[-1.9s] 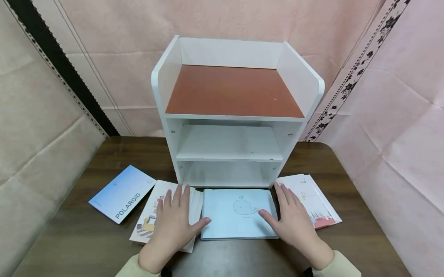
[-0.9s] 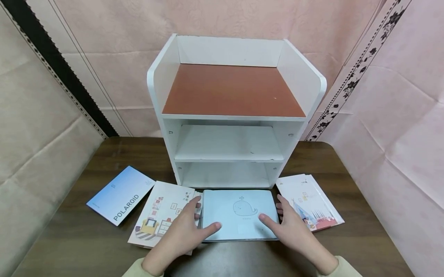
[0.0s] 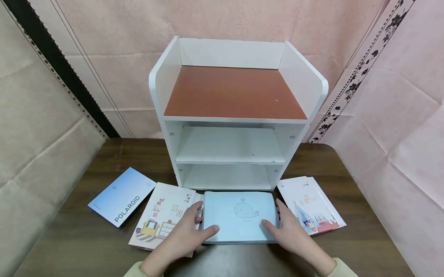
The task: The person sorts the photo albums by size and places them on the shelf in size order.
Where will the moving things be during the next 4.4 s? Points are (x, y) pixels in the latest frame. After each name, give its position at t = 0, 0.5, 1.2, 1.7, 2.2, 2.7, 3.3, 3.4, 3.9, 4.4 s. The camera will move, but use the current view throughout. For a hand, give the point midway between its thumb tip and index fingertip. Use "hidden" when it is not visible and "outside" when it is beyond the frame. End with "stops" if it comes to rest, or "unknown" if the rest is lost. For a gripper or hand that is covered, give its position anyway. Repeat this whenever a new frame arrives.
stack of light blue whale albums: (241, 217) (241, 218) (238, 219) (236, 216) (233, 213) (234, 211) (241, 203) (242, 200) (240, 182) (239, 158)
left hand: (208, 213) (206, 215) (207, 215) (205, 207) (204, 206) (200, 204) (202, 210) (200, 208) (197, 201) (192, 177)
right hand: (268, 209) (267, 210) (266, 211) (266, 211) (263, 209) (265, 215) (274, 203) (276, 201) (278, 185) (282, 165)

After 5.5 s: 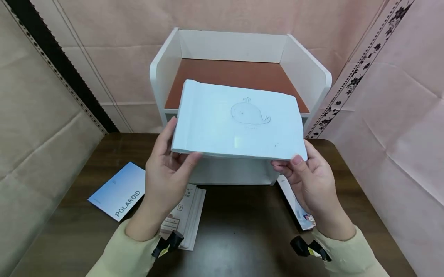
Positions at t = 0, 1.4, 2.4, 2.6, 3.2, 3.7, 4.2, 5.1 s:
stack of light blue whale albums: (239, 121) (235, 91) stops
left hand: (187, 138) (187, 101) (185, 119) (186, 136) (180, 173) (164, 188) (160, 198) (165, 211)
right hand: (287, 146) (274, 115) (264, 133) (255, 146) (230, 180) (218, 197) (211, 208) (204, 211)

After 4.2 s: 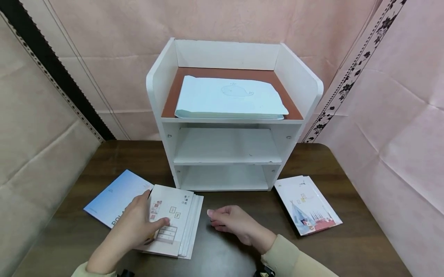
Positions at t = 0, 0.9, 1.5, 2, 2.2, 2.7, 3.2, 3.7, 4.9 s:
stack of white albums with furniture cover: (166, 220) (175, 222) (178, 227) (192, 229) (200, 229) (206, 223) (205, 216) (210, 206) (215, 196)
left hand: (157, 205) (162, 218) (164, 223) (172, 224) (177, 225) (184, 219) (187, 214) (192, 204) (202, 208)
right hand: (208, 214) (201, 218) (201, 221) (210, 214) (214, 213) (222, 206) (224, 200) (230, 192) (237, 182)

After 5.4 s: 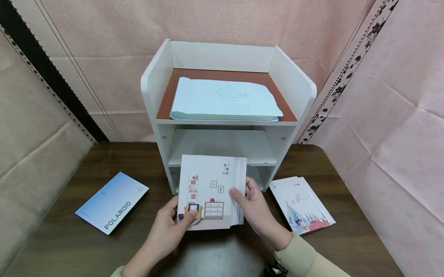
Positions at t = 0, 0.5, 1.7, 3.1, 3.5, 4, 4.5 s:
stack of white albums with furniture cover: (210, 192) (205, 178) (205, 165) (198, 152) (198, 150) (197, 146) (197, 146)
left hand: (194, 203) (188, 190) (189, 179) (180, 170) (180, 167) stops
right hand: (232, 183) (226, 189) (225, 184) (217, 173) (215, 171) (213, 169) (213, 168)

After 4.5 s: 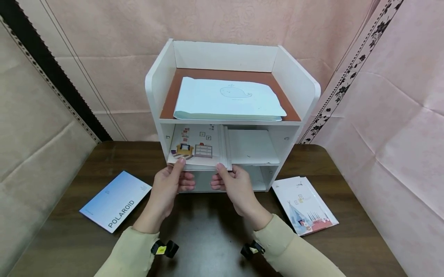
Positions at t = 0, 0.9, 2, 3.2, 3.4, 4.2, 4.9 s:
left hand: (183, 163) (204, 188) (245, 209) (283, 218) (285, 222) stops
right hand: (216, 168) (244, 186) (300, 195) (312, 204) (311, 208) (309, 212) (314, 205)

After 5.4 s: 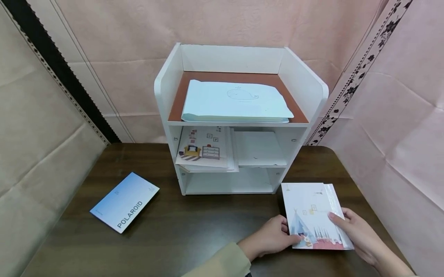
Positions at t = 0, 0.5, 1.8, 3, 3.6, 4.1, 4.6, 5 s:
stack of white albums with teepee cover: (315, 215) (306, 216) (282, 210) (265, 194) (262, 184) (258, 167) (258, 159) (259, 154)
left hand: (294, 234) (288, 223) (273, 220) (254, 204) (250, 198) (242, 187) (243, 184) (244, 177)
right hand: (328, 211) (319, 210) (298, 203) (285, 205) (281, 196) (275, 182) (276, 174) (276, 169)

